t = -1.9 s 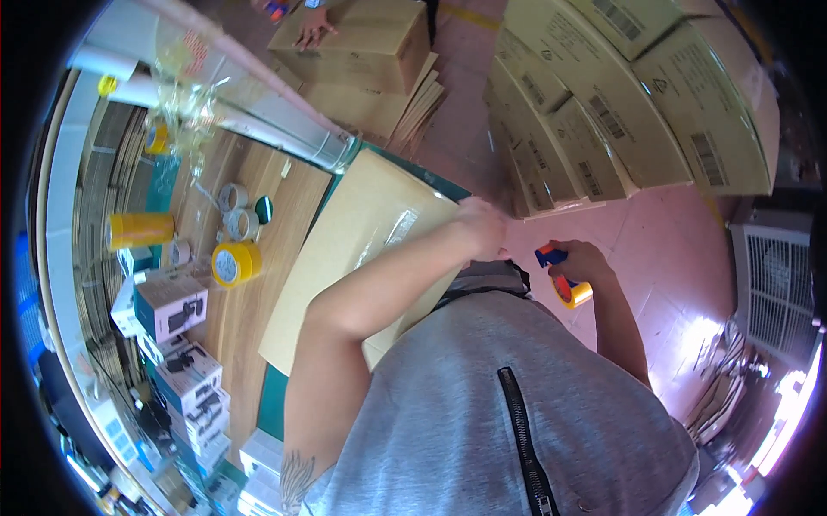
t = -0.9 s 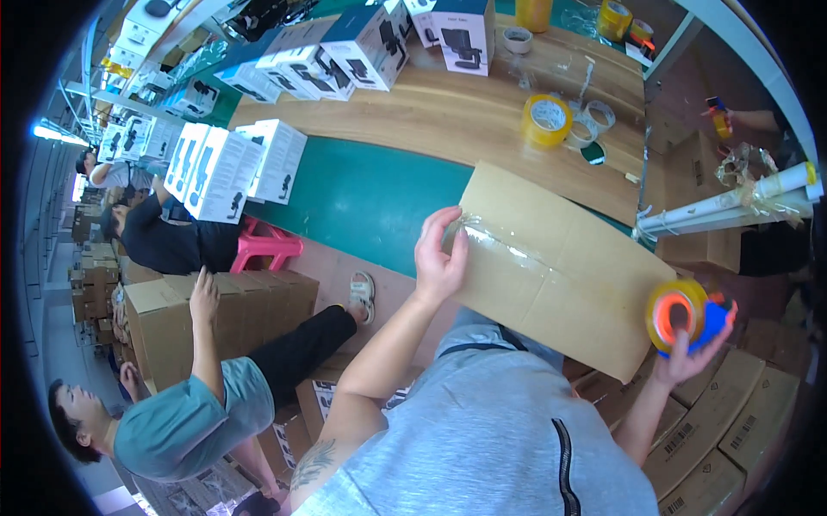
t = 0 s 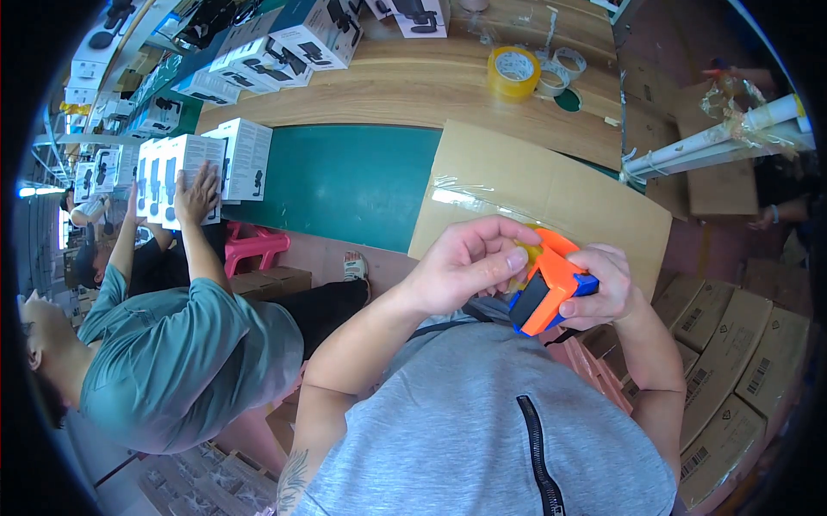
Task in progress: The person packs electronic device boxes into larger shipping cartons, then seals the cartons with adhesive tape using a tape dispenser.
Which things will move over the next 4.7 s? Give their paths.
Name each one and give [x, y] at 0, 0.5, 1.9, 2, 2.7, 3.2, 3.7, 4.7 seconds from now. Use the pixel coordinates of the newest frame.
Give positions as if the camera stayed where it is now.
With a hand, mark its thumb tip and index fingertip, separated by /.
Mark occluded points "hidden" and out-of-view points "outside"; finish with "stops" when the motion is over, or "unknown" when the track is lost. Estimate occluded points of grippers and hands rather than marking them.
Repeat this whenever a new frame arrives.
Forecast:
taped brown shipping carton: [543, 213] [543, 213] [543, 213] [524, 219] [531, 231] [527, 222] [538, 221] [550, 183]
orange and blue tape dispenser: [549, 281] [486, 252] [406, 274] [405, 273] [427, 325] [490, 384] [638, 180] [570, 114]
left hand: [517, 259]/[539, 247] [475, 214]/[477, 213] [493, 148]/[517, 109] [491, 228]/[523, 184] [485, 189]/[492, 145] [466, 136]/[449, 122] [437, 191]/[430, 188] [480, 93]/[457, 102]
right hand: [554, 304]/[551, 310] [490, 284]/[479, 239] [383, 291]/[416, 262] [383, 292]/[416, 264] [416, 325]/[436, 315] [496, 372]/[517, 366] [638, 189]/[663, 144] [658, 185]/[670, 168]

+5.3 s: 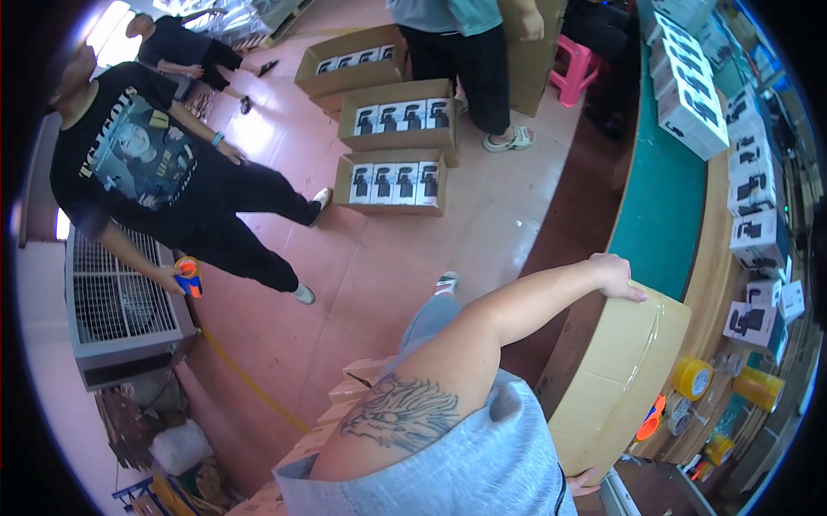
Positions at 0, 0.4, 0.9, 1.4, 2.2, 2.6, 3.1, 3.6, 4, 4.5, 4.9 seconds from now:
taped brown shipping carton: [620, 377] [578, 326] [407, 260] [318, 267] [318, 267] hidden hidden hidden hidden hidden hidden
brown shipping carton with device boxes: [392, 183] [392, 183] [392, 183] [392, 183] [396, 200] [444, 249] [482, 331] [527, 327] [532, 335] [534, 331] [535, 328]
left hand: [645, 301]/[619, 285] [547, 260]/[537, 266] [350, 277]/[352, 283] [319, 289]/[308, 293] [323, 232]/[320, 235] [311, 210]/[301, 210] [429, 223]/[417, 204] [506, 269]/[537, 227] [501, 276]/[543, 253] [486, 272]/[527, 290] [562, 293]/[588, 300]
right hand: [601, 471]/[599, 478] [643, 373]/[644, 376] [481, 234]/[495, 243] [380, 260]/[387, 254] [448, 197]/[455, 206] [512, 314]/[515, 336] [470, 470]/[464, 482] [426, 340]/[478, 355] [439, 363]/[459, 366] [435, 368]/[458, 366] [540, 414]/[553, 436]

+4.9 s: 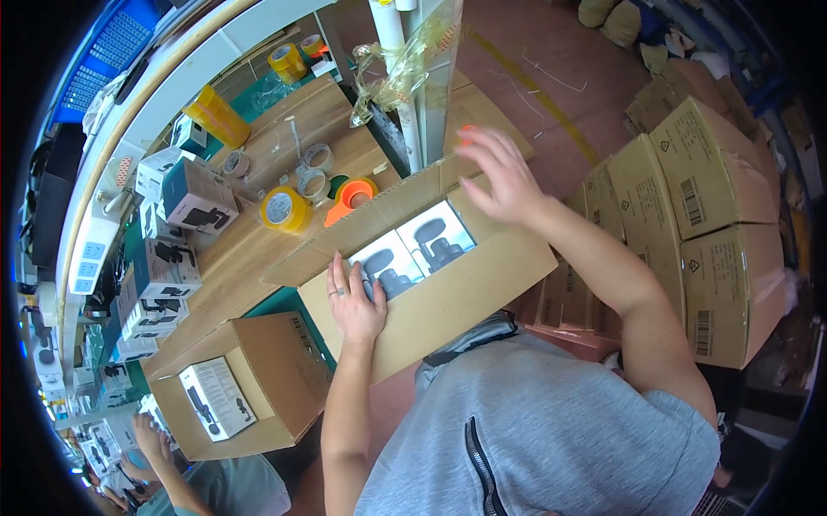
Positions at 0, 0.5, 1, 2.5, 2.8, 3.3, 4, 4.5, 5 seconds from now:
orange and blue tape dispenser: [351, 199] [351, 199] [351, 199] [429, 274] [413, 298] [437, 288] [431, 287] [420, 296] [487, 244]
brown shipping carton with device boxes: [420, 268] [419, 271] [425, 287] [416, 293] [416, 293] [416, 293] [424, 281] [438, 285] [434, 284]
left hand: [377, 285]/[354, 264] [414, 307]/[364, 271] [383, 295]/[333, 293] [389, 291]/[407, 290] [370, 311]/[385, 310] [313, 345]/[322, 347] [327, 337]/[318, 342] [359, 255]/[345, 249] [379, 273]/[352, 261]
right hand: [463, 188]/[461, 156] [487, 250]/[480, 212] [476, 225]/[471, 189] [430, 284]/[428, 267] [411, 306]/[421, 281] [428, 299]/[454, 267] [419, 303]/[450, 266] [408, 310]/[439, 274] [477, 256]/[502, 221]

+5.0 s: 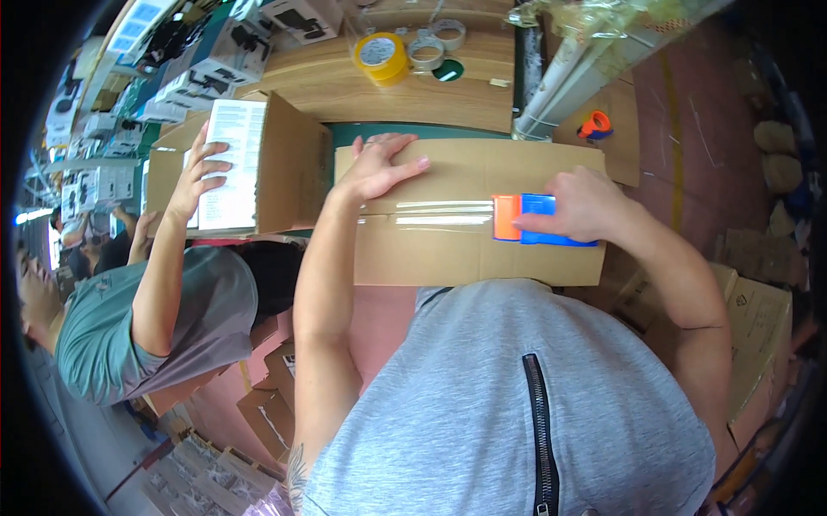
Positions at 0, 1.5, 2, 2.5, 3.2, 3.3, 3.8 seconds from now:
orange and blue tape dispenser: [540, 219] [638, 227] [634, 229] [666, 247] [631, 286] [629, 283] [621, 292]
brown shipping carton with device boxes: [468, 213] [500, 205] [481, 200] [521, 201] stops
left hand: [428, 166]/[412, 138] [586, 263]/[601, 211] [603, 270]/[591, 229] [638, 180]/[632, 204] [614, 141]/[597, 139] [610, 140]/[594, 136] [595, 130]/[580, 125]
right hand: [524, 222]/[568, 212] [621, 233]/[641, 222] [617, 225]/[627, 218] [655, 258]/[661, 249] [621, 280]/[614, 302] [616, 277]/[610, 301] [608, 284]/[599, 305]

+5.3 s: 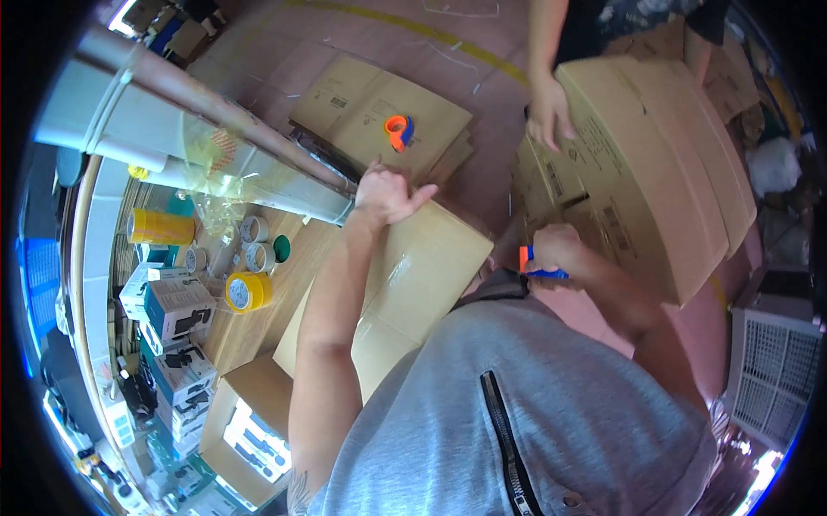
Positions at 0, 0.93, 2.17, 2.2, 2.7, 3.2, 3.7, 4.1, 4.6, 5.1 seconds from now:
orange and blue tape dispenser: [543, 262] [540, 215] [440, 135] [435, 146] [439, 193] [471, 136] [408, 308] [497, 156] [465, 153] [758, 216]
brown shipping carton with device boxes: [394, 286] [370, 292] [373, 292] [372, 296] [360, 312] [374, 294] [367, 305] [386, 275] [393, 273] [643, 197]
left hand: [433, 192]/[402, 179] [417, 250]/[407, 228] [358, 341]/[336, 342] [357, 343]/[337, 344] [350, 358]/[336, 369] [356, 352]/[325, 366] [336, 345]/[324, 323] [309, 346]/[315, 349] [300, 347]/[314, 330] [472, 145]/[480, 144]
right hand: [530, 272]/[550, 251] [535, 217]/[553, 221] [446, 146]/[439, 129] [445, 158]/[433, 137] [445, 211]/[442, 182] [464, 146]/[475, 131] [435, 335]/[414, 296] [476, 173]/[486, 156] [464, 164]/[471, 146] [751, 218]/[752, 210]

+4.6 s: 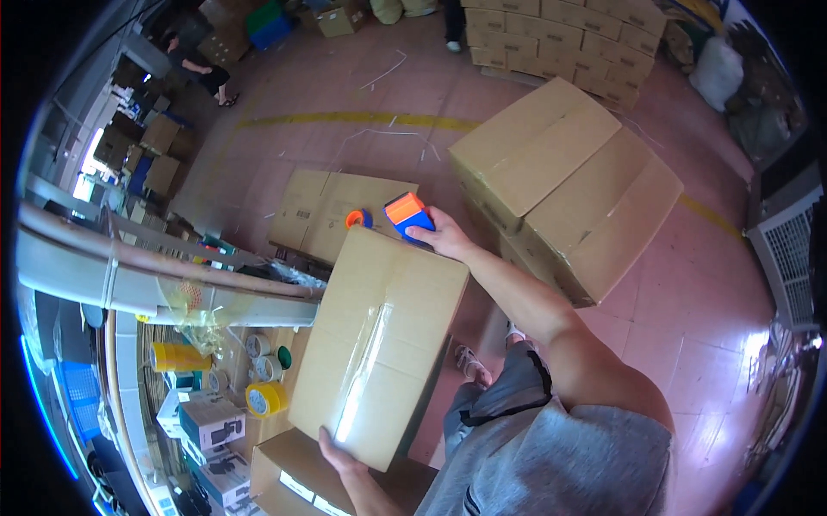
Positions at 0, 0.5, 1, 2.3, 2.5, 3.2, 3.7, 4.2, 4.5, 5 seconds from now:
orange and blue tape dispenser: [410, 218] [709, 129] [719, 191] [628, 225] [602, 254] [517, 238] [511, 268] [508, 287] [509, 294] [551, 335]
brown shipping carton with device boxes: [379, 346] [566, 186] [611, 178] [607, 143] [607, 143] [607, 143] [607, 143] [601, 152] [613, 161] [622, 170]
left hand: [318, 428]/[330, 412] [380, 217]/[398, 210] [506, 137]/[474, 113] [592, 227]/[606, 219] [578, 209]/[582, 209] [510, 91]/[506, 94] [501, 112]/[502, 112] [577, 140]/[570, 110] [573, 140]/[568, 106] [532, 108]/[508, 84]
right hand: [410, 229]/[415, 209] [701, 137]/[700, 128] [713, 206]/[724, 195] [620, 271]/[642, 236] [588, 293]/[625, 264] [521, 230]/[519, 265] [507, 262]/[514, 296] [507, 288]/[521, 314] [506, 290]/[522, 313] [541, 329]/[558, 343]

